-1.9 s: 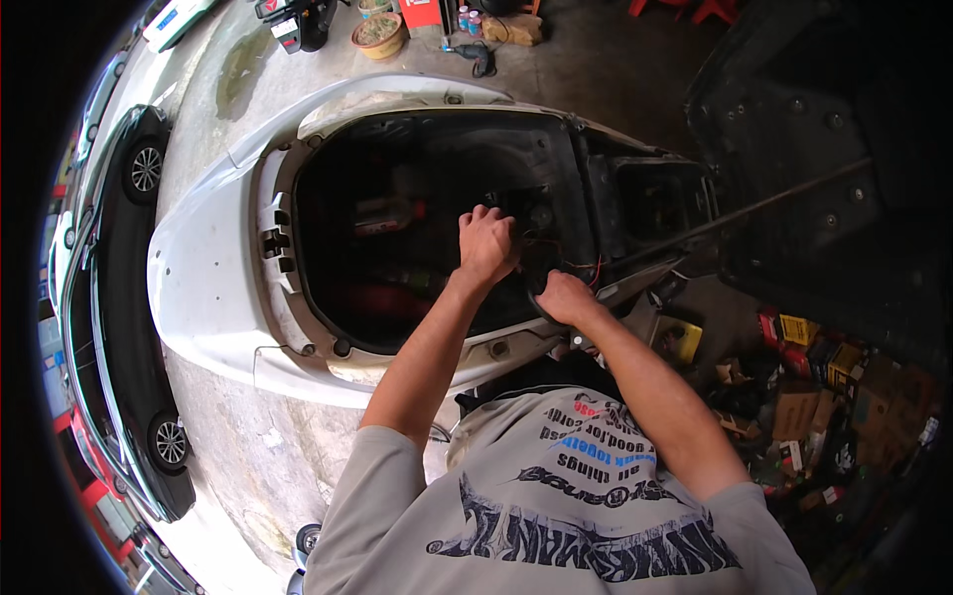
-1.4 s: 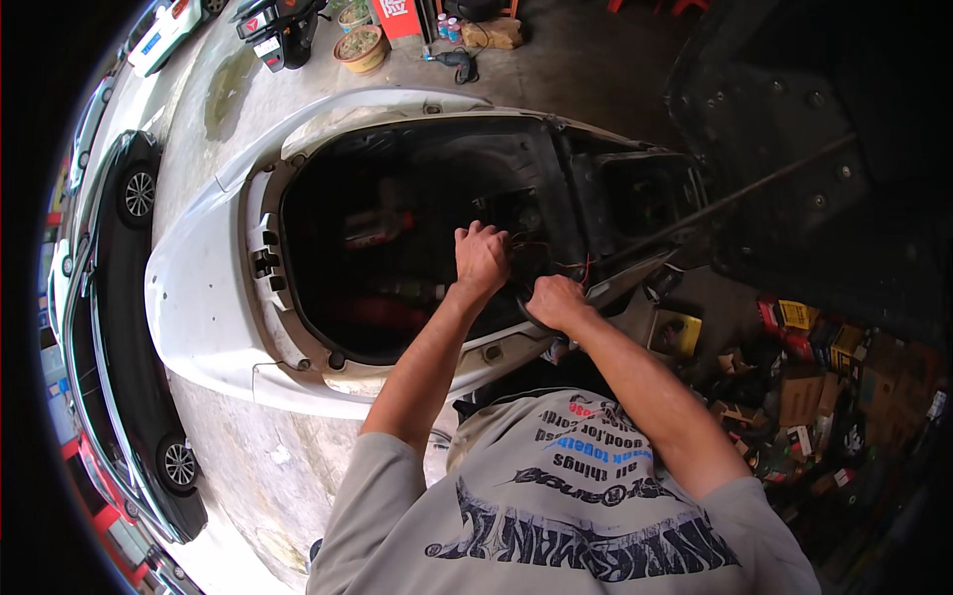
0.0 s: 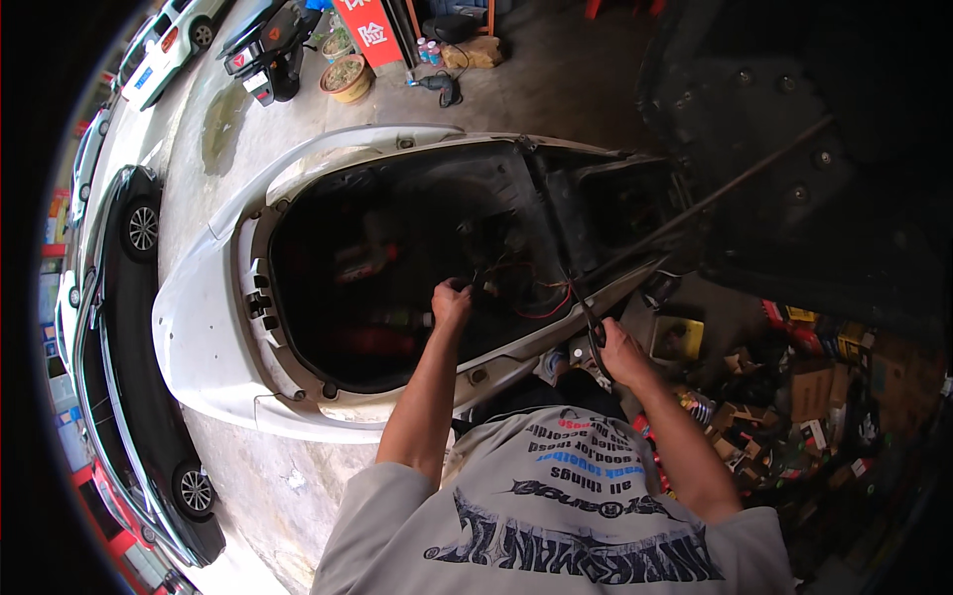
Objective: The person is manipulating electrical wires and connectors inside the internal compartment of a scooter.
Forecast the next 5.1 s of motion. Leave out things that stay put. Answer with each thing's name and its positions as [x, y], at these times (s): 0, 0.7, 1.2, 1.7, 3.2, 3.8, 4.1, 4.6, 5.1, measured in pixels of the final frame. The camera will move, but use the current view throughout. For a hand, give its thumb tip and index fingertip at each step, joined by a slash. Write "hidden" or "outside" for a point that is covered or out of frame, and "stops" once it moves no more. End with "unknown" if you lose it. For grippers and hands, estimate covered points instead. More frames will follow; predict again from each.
black-handled scissors: [590, 318] [510, 302] [506, 298] [507, 299] [522, 309] [524, 308] [534, 283] [502, 257] [533, 253]
red and black wires with connector: [479, 277] [491, 282] [488, 282] [489, 282] [494, 288] stops
left hand: [473, 288]/[458, 284] [487, 291]/[487, 291] [493, 294]/[493, 292] [495, 295]/[495, 290] [493, 291]/[497, 293] [497, 293]/[500, 297] [496, 292]/[496, 294] [501, 301]/[501, 302] [498, 304]/[498, 306]
right hand: [597, 344]/[605, 333] [530, 332]/[544, 308] [525, 329]/[539, 307] [530, 328]/[540, 309] [535, 335]/[538, 330] [540, 336]/[545, 324] [537, 313]/[545, 293] [504, 288]/[515, 271] [533, 266]/[540, 251]

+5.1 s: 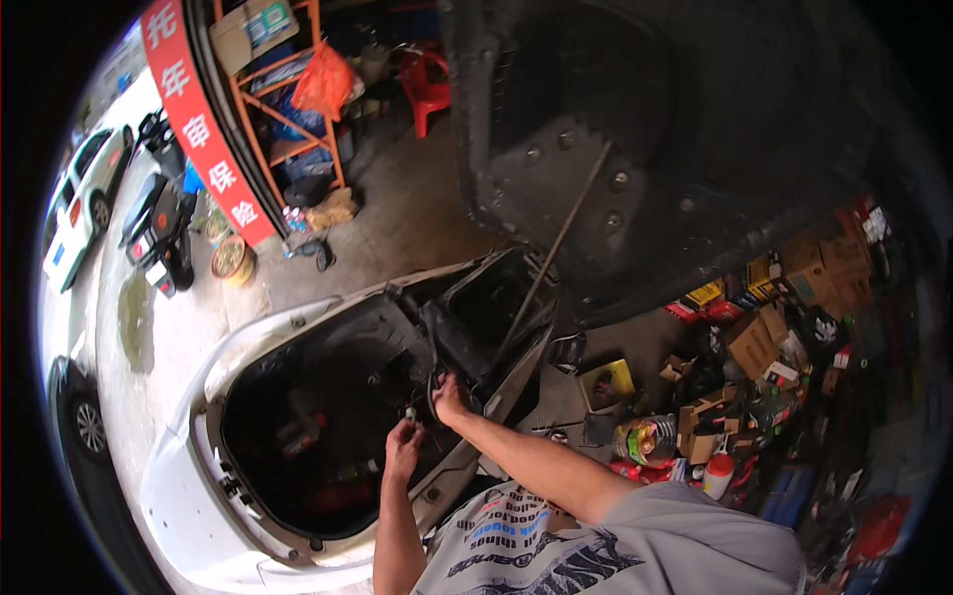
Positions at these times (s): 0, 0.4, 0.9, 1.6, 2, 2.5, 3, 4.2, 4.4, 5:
black-handled scissors: [433, 378] [517, 394] [621, 474] [539, 408] hidden hidden hidden hidden hidden hidden
red and black wires with connector: [414, 415] [407, 419] [404, 425] [384, 433] [381, 436] [384, 435] [391, 427] [404, 422] stops
left hand: [421, 430]/[422, 431] [409, 430]/[411, 431] [399, 433]/[400, 435] [380, 440]/[380, 441] [376, 445]/[377, 445] [380, 442]/[379, 443] [389, 438]/[386, 438] [419, 430]/[414, 427] [423, 429]/[417, 429] [427, 434]/[421, 431]
right hand: [438, 388]/[439, 373] [527, 406]/[525, 401] [612, 479]/[619, 486] [536, 421]/[542, 421] [505, 418]/[514, 416] [511, 416]/[512, 415] [467, 411]/[463, 409] [421, 422]/[418, 419] [419, 428]/[415, 423] [424, 426]/[422, 419]

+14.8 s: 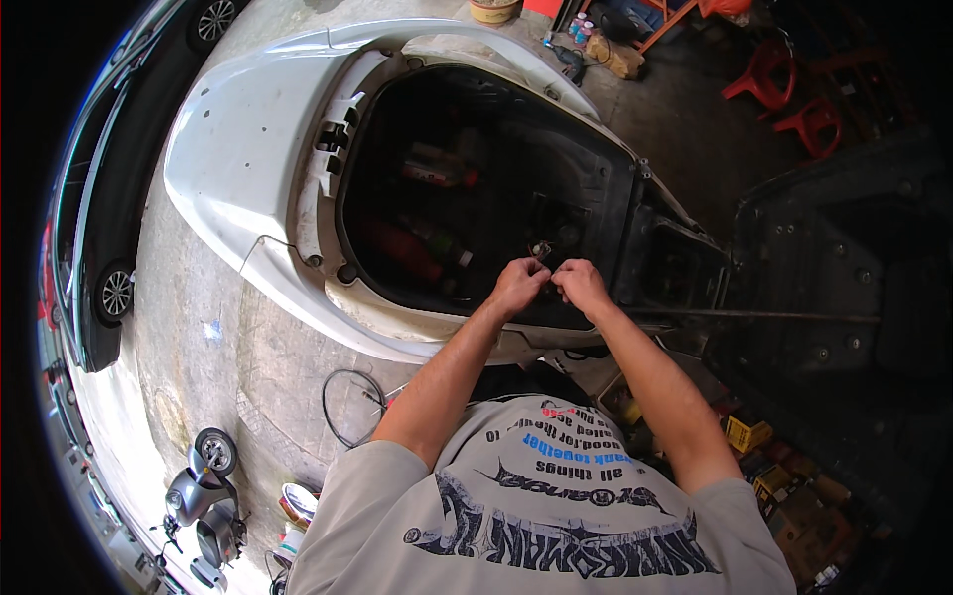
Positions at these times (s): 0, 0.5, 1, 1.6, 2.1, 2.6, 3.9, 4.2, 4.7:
left hand: [548, 272]/[545, 278] [546, 268]/[542, 275] [546, 269]/[544, 272] [542, 272]/[542, 273] [534, 260]/[532, 266] [538, 269]/[531, 270] [523, 278]/[515, 273] [518, 276]/[509, 272] [515, 271]/[513, 276]
right hand: [558, 275]/[560, 278] [562, 273]/[562, 267] [551, 276]/[549, 281] [552, 271]/[555, 271] [546, 281]/[538, 268] [545, 262]/[542, 269] [520, 264]/[522, 263] [525, 265]/[522, 266] [597, 351]/[595, 346]

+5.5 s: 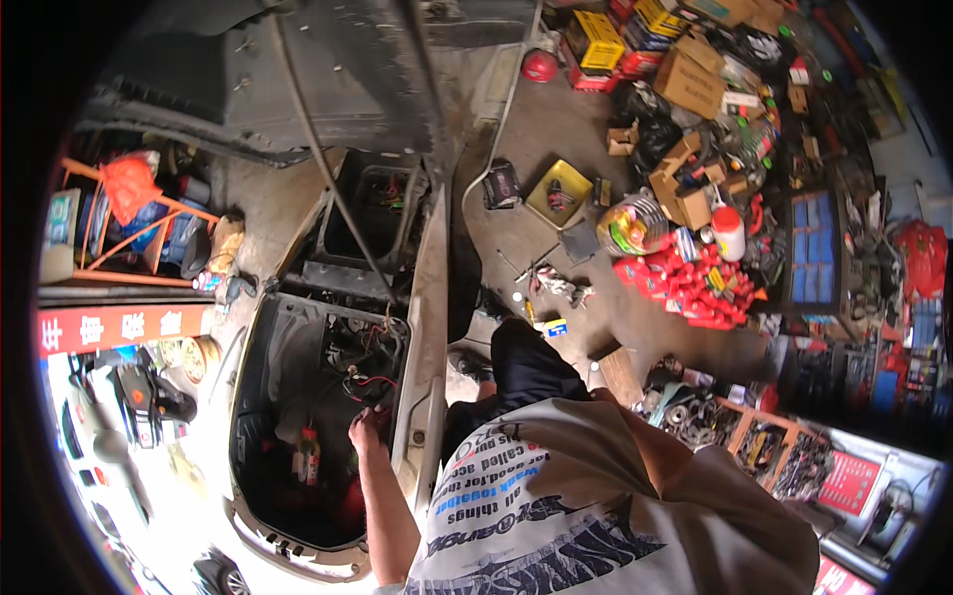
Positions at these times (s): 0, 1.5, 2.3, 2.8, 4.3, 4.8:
red and black wires with connector: [362, 387] [327, 427] [344, 394] hidden hidden hidden
black electrical tape roll: hidden hidden hidden hidden [558, 377] [581, 310]
left hand: [370, 408]/[372, 407] [349, 423]/[345, 424] [379, 392]/[366, 392] [393, 378]/[376, 377] [434, 361]/[437, 363] [352, 421]/[348, 428]
right hand: [588, 401]/[593, 407] [624, 319]/[622, 321] [571, 369]/[567, 373] [572, 377]/[567, 378] [559, 379]/[558, 376] [580, 311]/[579, 303]

